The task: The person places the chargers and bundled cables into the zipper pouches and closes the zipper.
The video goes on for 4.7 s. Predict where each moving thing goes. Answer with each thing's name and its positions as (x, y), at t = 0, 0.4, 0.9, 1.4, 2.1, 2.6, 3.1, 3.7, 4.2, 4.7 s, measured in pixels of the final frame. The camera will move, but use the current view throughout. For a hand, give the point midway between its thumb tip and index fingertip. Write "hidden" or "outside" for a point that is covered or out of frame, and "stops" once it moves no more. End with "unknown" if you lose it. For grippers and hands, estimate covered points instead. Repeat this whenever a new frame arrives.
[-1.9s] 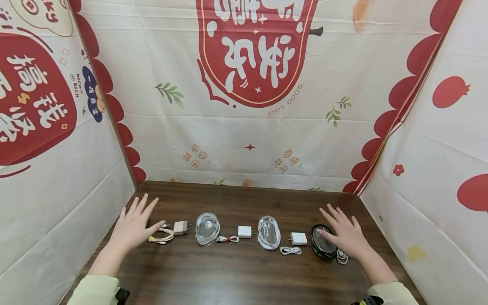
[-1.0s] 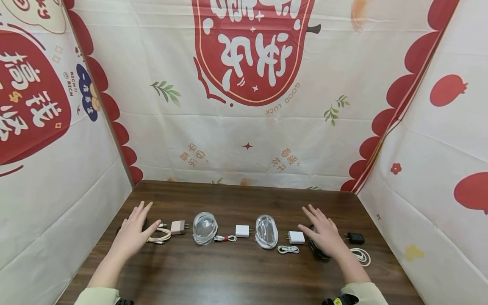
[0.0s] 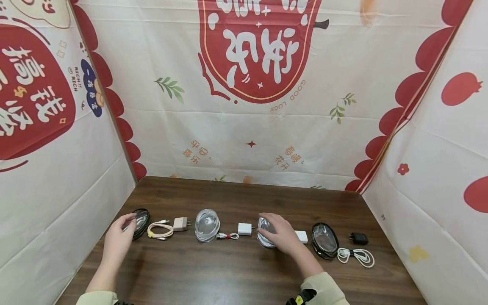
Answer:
left hand: (142, 216) (139, 220) (139, 225) (139, 227) (140, 229) (136, 227) stops
right hand: (266, 221) (248, 225) (228, 229) (210, 236) (192, 241) (183, 245) (178, 246) (176, 241) (173, 242) (183, 244)

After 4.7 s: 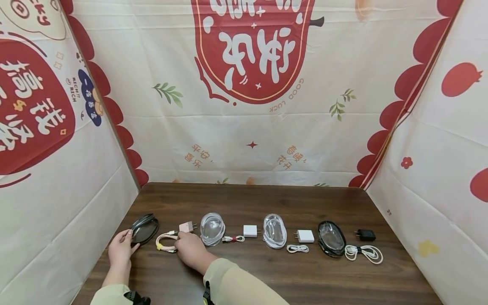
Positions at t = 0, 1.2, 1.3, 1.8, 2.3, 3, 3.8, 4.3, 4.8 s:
black-rimmed clear zipper pouch: (144, 229) (149, 233) (151, 233) (155, 235) (156, 237) (157, 238) stops
cream coiled cable with yellow tie: (167, 242) (167, 249) (167, 247) (164, 243) (160, 241) (157, 242) (160, 242) stops
left hand: (139, 231) (142, 234) (143, 234) (148, 237) (151, 238) stops
right hand: (188, 249) (181, 242) (181, 240) (178, 235) (176, 232) (176, 236) (180, 239) (193, 231) (198, 231)

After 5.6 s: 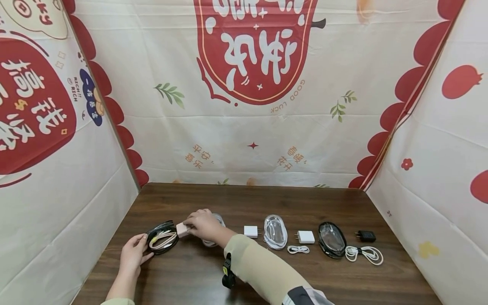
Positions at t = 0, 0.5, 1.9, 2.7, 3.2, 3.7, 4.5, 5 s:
black-rimmed clear zipper pouch: (162, 237) (165, 238) (169, 238) stops
pink charger: (182, 229) (170, 242) (173, 241) hidden hidden hidden hidden hidden
left hand: (154, 235) (157, 236) (163, 236) (171, 242) (171, 244) (168, 236) (166, 239) (163, 242)
right hand: (193, 228) (181, 240) (186, 237) (179, 240) (174, 249) (176, 251) unknown

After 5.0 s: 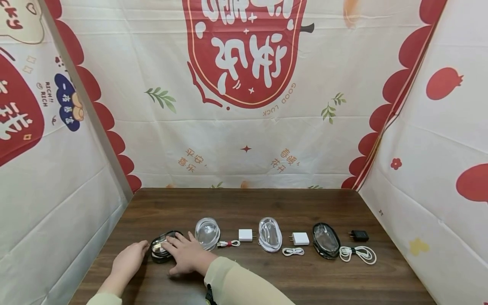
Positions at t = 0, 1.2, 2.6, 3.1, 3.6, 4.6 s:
cream coiled cable with yellow tie: (159, 248) (160, 247) (161, 245) (162, 243) (168, 241) (172, 242)
left hand: (156, 249) (156, 253) (156, 252) (158, 259) (160, 252) (162, 246)

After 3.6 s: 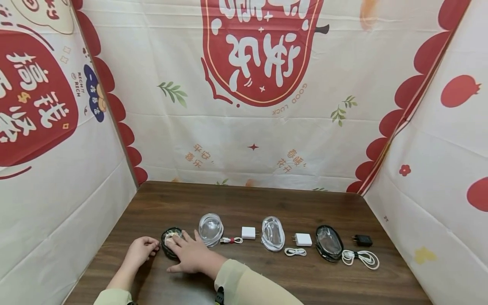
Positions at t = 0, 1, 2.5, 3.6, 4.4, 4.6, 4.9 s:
left hand: (165, 245) (166, 239) (165, 257) (166, 240) (162, 246) (159, 252) (162, 257)

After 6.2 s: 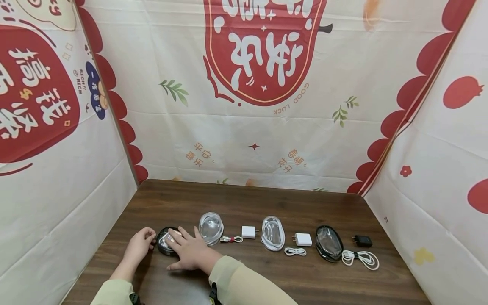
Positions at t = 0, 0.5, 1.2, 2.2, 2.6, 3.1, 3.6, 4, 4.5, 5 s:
black-rimmed clear zipper pouch: (170, 241) (170, 241) (169, 242) (171, 241) (171, 241) (173, 241) (174, 238) (176, 229) (176, 224) (176, 223)
cream coiled cable with yellow tie: hidden hidden hidden hidden hidden (179, 243) (180, 239) (182, 229) (182, 224) (182, 224)
pink charger: hidden hidden hidden (168, 239) (170, 238) (175, 238) (175, 234) (178, 225) (177, 220) (177, 221)
left hand: (162, 236) (161, 240) (163, 247) (165, 250) (163, 246) (162, 240) (166, 237) (168, 228) (167, 224) (170, 222)
right hand: (172, 254) (172, 253) (172, 253) (173, 253) (177, 248) (191, 246) (193, 250) (192, 242) (190, 236) (193, 234)

